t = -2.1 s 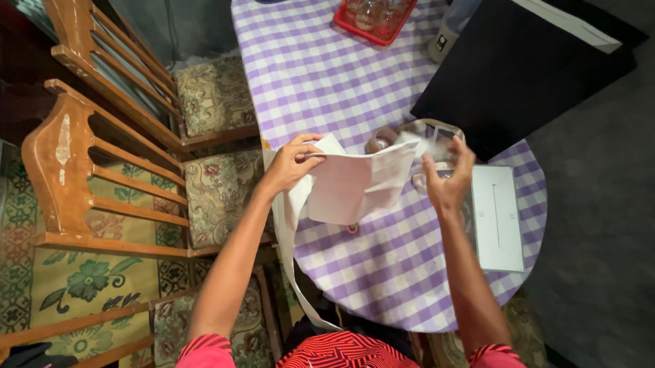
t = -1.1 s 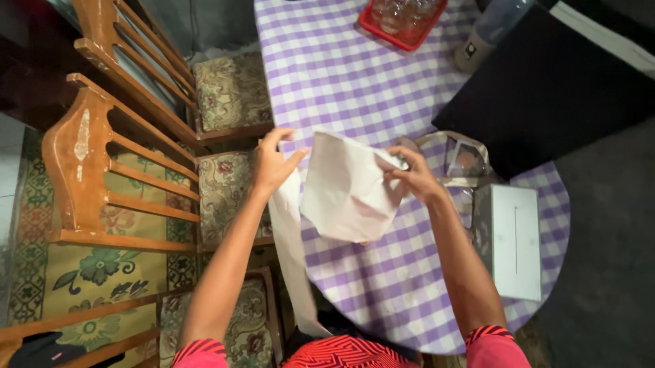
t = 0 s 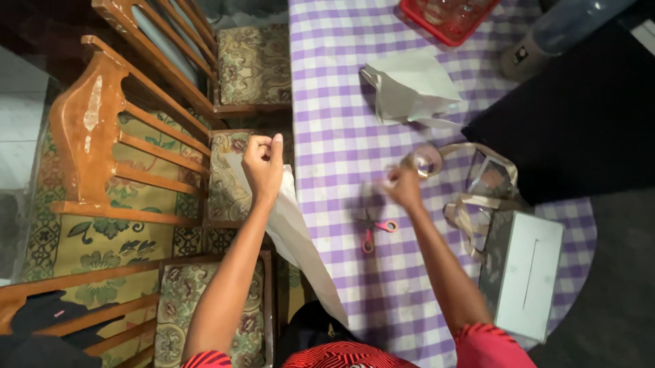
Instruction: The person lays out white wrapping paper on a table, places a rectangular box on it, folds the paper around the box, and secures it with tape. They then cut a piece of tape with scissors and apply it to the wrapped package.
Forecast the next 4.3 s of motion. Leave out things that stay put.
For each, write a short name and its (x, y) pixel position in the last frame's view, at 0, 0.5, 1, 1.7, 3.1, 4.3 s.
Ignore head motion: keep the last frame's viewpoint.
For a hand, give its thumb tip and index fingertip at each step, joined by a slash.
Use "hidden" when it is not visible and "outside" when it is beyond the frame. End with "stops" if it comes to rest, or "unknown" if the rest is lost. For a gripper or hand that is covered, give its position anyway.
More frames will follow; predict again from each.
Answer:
large white wrapping paper sheet: (295, 237) (293, 254) (291, 273) (303, 265) (349, 255) (345, 258)
pink-handled scissors: (374, 228) (373, 238) (433, 248) (459, 237) stops
left hand: (278, 137)/(272, 146) (294, 157)/(287, 166) (310, 183)/(301, 193) (288, 160)/(304, 177) (287, 204)/(288, 199) (281, 220)/(278, 209)
right hand: (380, 181)/(390, 169) (371, 253)/(381, 241) (424, 253)/(436, 251) (331, 300)/(332, 281) (418, 302)/(446, 290) (426, 258)/(441, 254)

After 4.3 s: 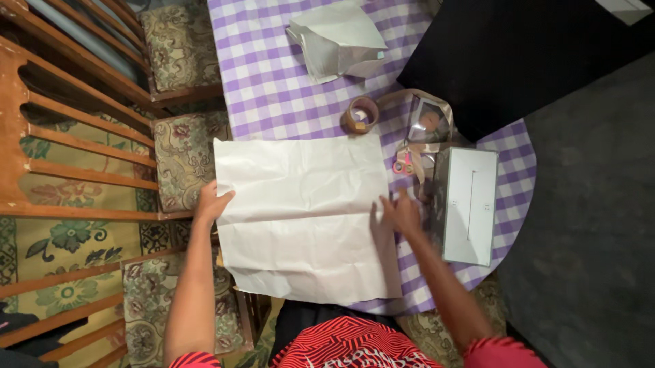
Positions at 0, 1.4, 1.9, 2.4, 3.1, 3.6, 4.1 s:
large white wrapping paper sheet: (305, 217) (321, 208) (322, 205) (322, 205) (322, 211) (331, 204) (335, 197)
brown tape roll: (359, 116) (359, 116) (365, 112) (376, 106) stops
left hand: (234, 192)/(230, 182) (253, 172)/(243, 163) (341, 225)/(344, 200) (345, 222)/(346, 196) (253, 205)/(246, 203) (256, 194)/(251, 194) (263, 233)/(243, 231)
right hand: (382, 201)/(396, 196) (400, 199)/(412, 189) (382, 139)/(378, 118) (385, 120)/(384, 112) (394, 192)/(410, 187) (402, 178)/(409, 176) (345, 229)/(355, 209)

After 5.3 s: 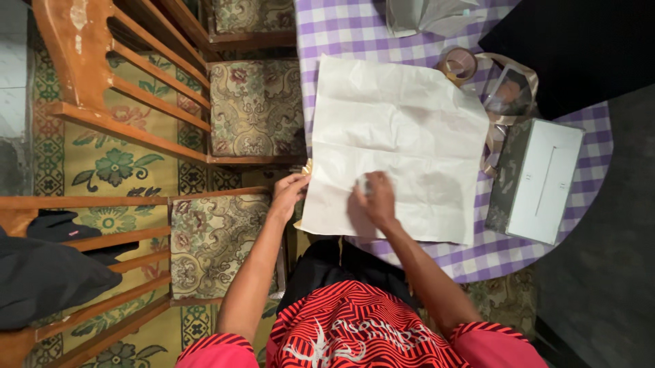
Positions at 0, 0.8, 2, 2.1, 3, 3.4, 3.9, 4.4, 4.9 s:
green and white rectangular box: (536, 180) (536, 180) (536, 180) (536, 180) (548, 169) (536, 172) (530, 166) (432, 162) (402, 169)
left hand: (307, 176)/(310, 176) (311, 174)/(309, 170) (301, 207)/(300, 206) (301, 205)/(300, 203) (312, 195)/(288, 181) (431, 208)/(432, 195) (478, 183)/(466, 172) (404, 152)/(406, 154) (357, 171)/(369, 168)
right hand: (356, 187)/(366, 176) (313, 193)/(320, 182) (452, 227)/(473, 218) (452, 226)/(472, 223) (549, 221)/(539, 221) (537, 216)/(526, 213) (524, 222)/(544, 211) (459, 216)/(487, 175) (431, 220)/(450, 182)

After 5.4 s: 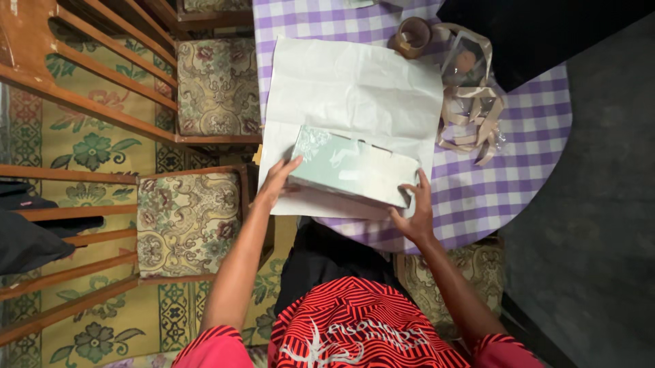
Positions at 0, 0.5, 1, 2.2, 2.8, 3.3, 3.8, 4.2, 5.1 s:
large white wrapping paper sheet: (353, 127) (353, 127) (361, 144) (376, 130) (378, 125) stops
green and white rectangular box: (354, 168) (357, 189) (367, 198) (373, 181) (374, 182) (373, 179) (374, 177) (375, 178) (386, 156)
left hand: (297, 159)/(289, 156) (309, 192)/(298, 183) (287, 184)/(270, 180) (321, 173)/(313, 149) (319, 178)/(312, 155) (315, 179)/(306, 167) (306, 176)/(304, 172) (307, 175)/(307, 172) (324, 155)/(320, 150)
right hand: (394, 209)/(405, 187) (403, 188)/(405, 180) (412, 193)/(431, 182) (413, 187)/(425, 180) (419, 194)/(425, 184) (421, 193)/(424, 187) (421, 188)/(421, 189) (421, 186)/(423, 187) (424, 176)/(429, 164)

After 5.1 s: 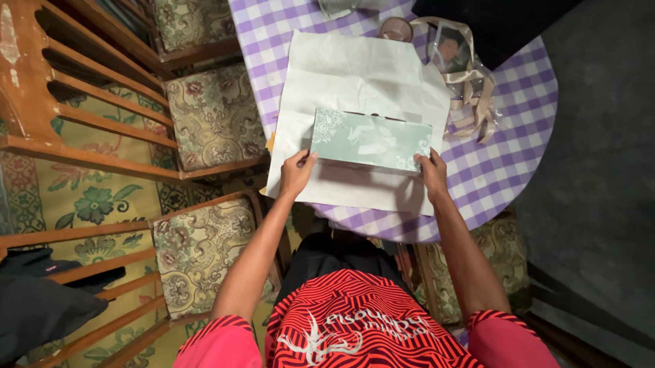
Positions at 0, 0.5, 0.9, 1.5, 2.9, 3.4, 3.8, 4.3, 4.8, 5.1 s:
left hand: (315, 154)/(311, 150) (279, 176)/(257, 168) (276, 185)/(268, 179) (268, 194)/(239, 174) (268, 181)/(248, 169) (270, 190)/(256, 167) (271, 159)/(275, 156) (278, 147)/(279, 140) (275, 136)/(275, 142) (279, 131)/(280, 136)
right hand: (417, 156)/(420, 145) (435, 176)/(446, 171) (421, 200)/(438, 198) (430, 203)/(438, 200) (421, 205)/(441, 191) (423, 214)/(440, 197) (439, 187)/(437, 183) (438, 172)/(437, 171) (443, 163)/(442, 169) (450, 151)/(463, 146)

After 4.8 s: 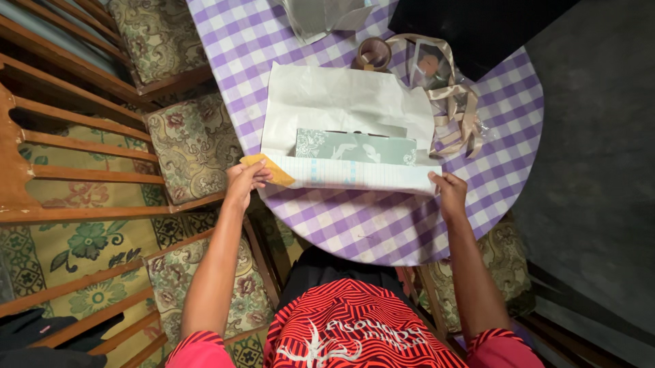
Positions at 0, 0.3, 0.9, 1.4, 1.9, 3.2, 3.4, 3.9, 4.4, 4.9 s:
large white wrapping paper sheet: (347, 135) (347, 132) (342, 133) (340, 133) (339, 136) (347, 130) (343, 131) (340, 132) (340, 134) (336, 164)
left hand: (263, 162)/(263, 168) (266, 156)/(268, 160) (262, 154)/(263, 159) (326, 186)/(329, 169) (336, 190)/(333, 165) (356, 173)/(350, 142) (346, 163)/(338, 129) (342, 162)/(335, 135) (342, 162)/(336, 136) (343, 162)/(333, 140)
right hand: (431, 174)/(431, 180) (436, 163)/(448, 157) (354, 194)/(344, 174) (358, 195)/(344, 173) (342, 194)/(344, 169) (365, 154)/(372, 129) (359, 154)/(366, 137) (369, 129)/(371, 127) (369, 102)/(371, 88) (377, 139)/(371, 137)

